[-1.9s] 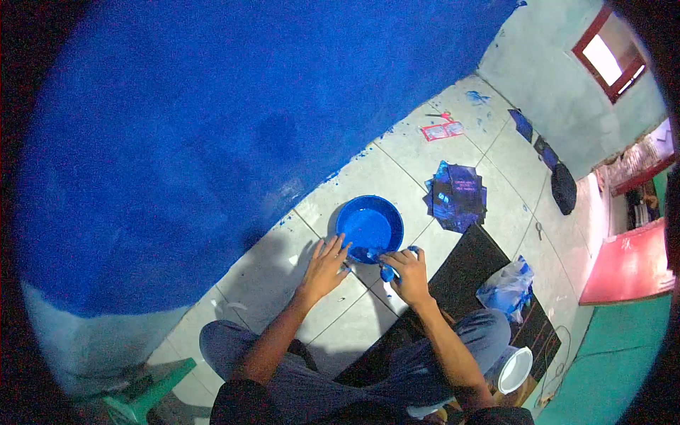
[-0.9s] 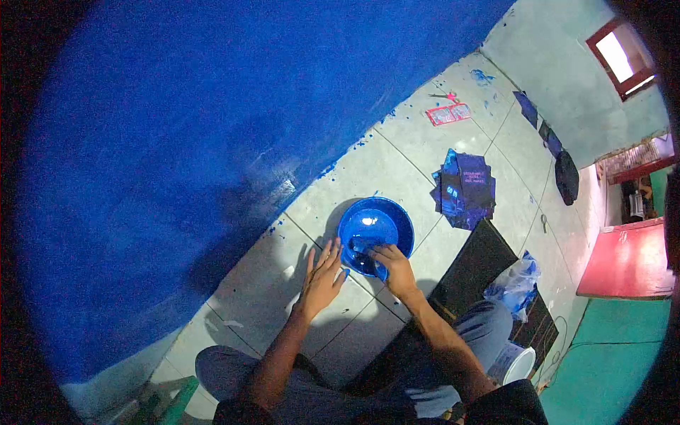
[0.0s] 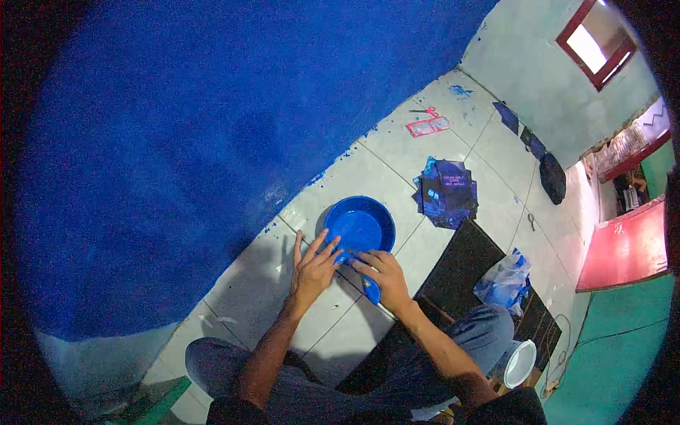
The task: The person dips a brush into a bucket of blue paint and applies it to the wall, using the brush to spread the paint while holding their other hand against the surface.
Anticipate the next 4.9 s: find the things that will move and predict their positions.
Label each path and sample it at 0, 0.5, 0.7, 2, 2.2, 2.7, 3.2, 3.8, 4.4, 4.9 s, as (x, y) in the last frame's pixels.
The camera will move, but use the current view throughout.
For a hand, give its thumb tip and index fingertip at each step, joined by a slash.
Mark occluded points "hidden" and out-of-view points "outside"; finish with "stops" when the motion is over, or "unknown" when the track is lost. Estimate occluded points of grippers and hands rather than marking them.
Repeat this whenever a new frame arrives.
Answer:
wide blue paintbrush: (363, 273) (375, 271) (367, 276) (382, 288) (386, 294) (367, 287) (368, 279) stops
left hand: (336, 262)/(340, 249) (336, 275)/(334, 251) (336, 279)/(332, 254) unknown
right hand: (365, 275)/(353, 261) (374, 272)/(363, 259) (370, 281)/(359, 265) (382, 292)/(370, 278) (387, 295)/(375, 281) (369, 289)/(357, 273) (370, 278)/(358, 260) stops

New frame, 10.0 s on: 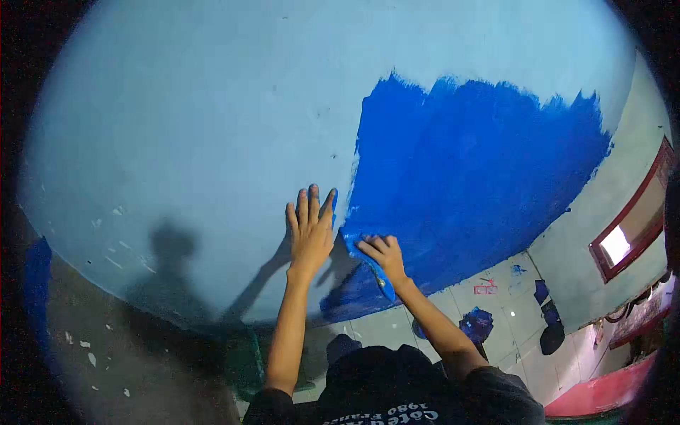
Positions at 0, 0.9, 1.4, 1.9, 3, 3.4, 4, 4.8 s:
wide blue paintbrush: (371, 263) (382, 225) (381, 227) (379, 237) (380, 224) (423, 166) (441, 138) (408, 209)
left hand: (327, 217)/(330, 188) (328, 224)/(330, 194) (324, 226)/(328, 194) (325, 221)/(327, 192) (324, 195)/(316, 161) (332, 192)/(327, 159) unknown
right hand: (369, 251)/(358, 237) (380, 218)/(376, 192) (376, 218)/(370, 194) (382, 227)/(370, 208) (382, 210)/(367, 193) (415, 152)/(411, 129) (429, 128)/(427, 101) (403, 197)/(389, 179)

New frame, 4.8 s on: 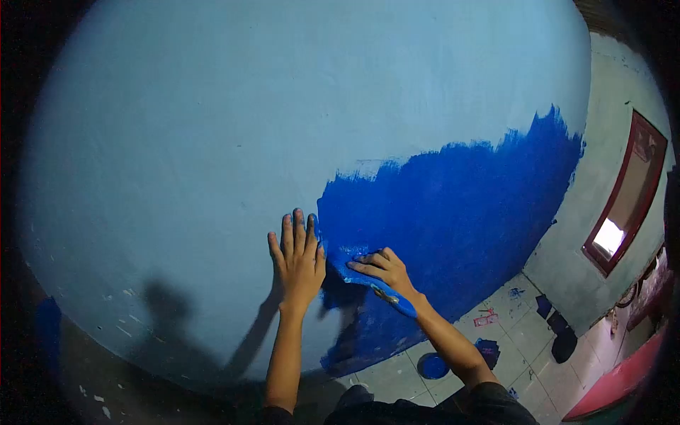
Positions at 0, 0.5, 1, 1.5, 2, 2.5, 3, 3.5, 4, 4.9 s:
wide blue paintbrush: (372, 282) (360, 315) (372, 289) (364, 305) (362, 319) (365, 324) (357, 335) (354, 329) (361, 298) (363, 315)
right hand: (368, 272)/(351, 260) (365, 303)/(351, 295) (368, 281)/(364, 266) (359, 299)/(355, 285) (358, 310)/(348, 298) (362, 319)/(349, 310) (353, 332)/(343, 323) (354, 325)/(342, 315) (355, 287)/(348, 271) (359, 307)/(347, 295)

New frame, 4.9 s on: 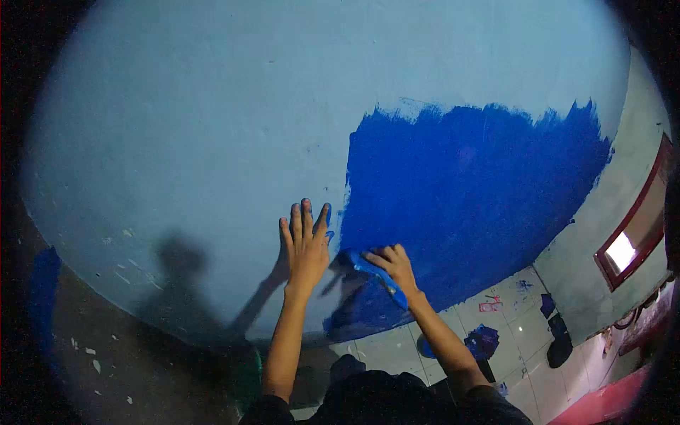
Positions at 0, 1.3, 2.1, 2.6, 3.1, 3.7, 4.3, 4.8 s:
wide blue paintbrush: (379, 275) (363, 268) (360, 296) (359, 299) (359, 293) (363, 305) (367, 296) (369, 272)
left hand: (327, 235)/(324, 203) (318, 272)/(317, 249) (315, 273)/(316, 249) (316, 277)/(314, 255) (321, 279)/(311, 254) (328, 286)/(317, 264) (324, 292)/(317, 270) (321, 271)/(311, 246)
right hand: (376, 267)/(365, 251) (360, 261)/(356, 245) (360, 290)/(350, 279) (361, 293)/(349, 282) (360, 289)/(350, 276) (364, 303)/(356, 293) (365, 290)/(360, 278) (363, 266)/(355, 250)

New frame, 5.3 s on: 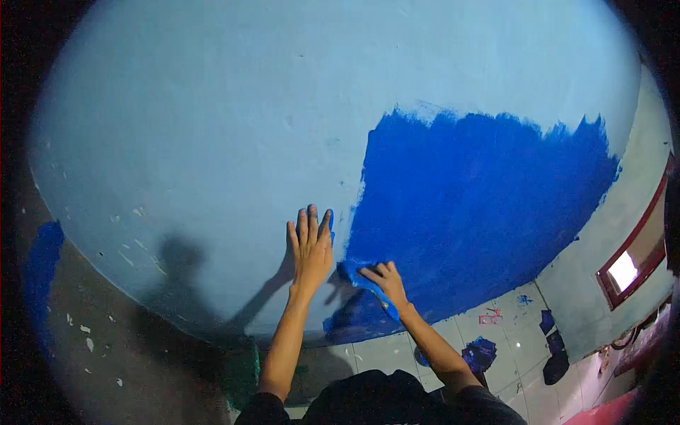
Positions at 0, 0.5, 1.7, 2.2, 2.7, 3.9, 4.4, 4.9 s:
wide blue paintbrush: (370, 286) (386, 258) (357, 346) (356, 316) (364, 303) (400, 370) (448, 375) (432, 377)
left hand: (329, 234)/(327, 208) (325, 252)/(329, 224) (338, 339)/(340, 322) (331, 302)/(325, 283) (332, 302)/(326, 283) (378, 359)/(384, 345) (425, 373)/(430, 363) (411, 372)/(415, 366)
right hand: (372, 279)/(360, 267) (386, 249)/(380, 232) (360, 348)/(354, 332) (356, 317)/(348, 310) (363, 299)/(357, 292) (403, 370)/(401, 358) (449, 377)/(450, 367) (433, 378)/(432, 372)

